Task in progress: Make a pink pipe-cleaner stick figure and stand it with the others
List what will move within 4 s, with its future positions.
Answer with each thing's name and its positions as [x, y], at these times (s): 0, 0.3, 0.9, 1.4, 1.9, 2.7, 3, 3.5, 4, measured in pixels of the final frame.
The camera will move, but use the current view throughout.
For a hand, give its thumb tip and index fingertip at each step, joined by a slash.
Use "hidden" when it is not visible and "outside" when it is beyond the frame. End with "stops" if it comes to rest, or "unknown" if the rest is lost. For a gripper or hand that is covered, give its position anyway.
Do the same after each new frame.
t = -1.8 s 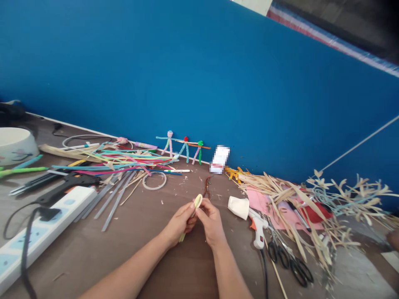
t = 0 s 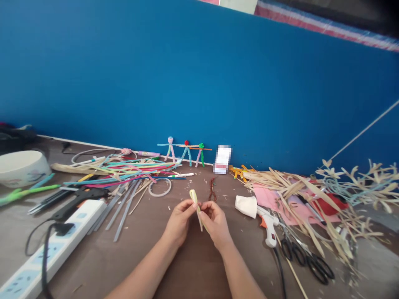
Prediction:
pale yellow folded pipe-cleaner bundle: [196, 204] [196, 205] [196, 203] [201, 192] [195, 193] [203, 197] stops
left hand: [198, 205]/[198, 204] [197, 205]/[197, 205] [197, 199]/[195, 199] [202, 187]/[200, 186] [197, 188]/[196, 188] [206, 195]/[206, 195] [206, 195]/[205, 197] stops
right hand: [200, 212]/[202, 211] [195, 214]/[197, 215] [206, 207]/[205, 213] [215, 205]/[213, 198] [208, 185]/[206, 184] [208, 190]/[209, 192] [208, 190]/[210, 193] stops

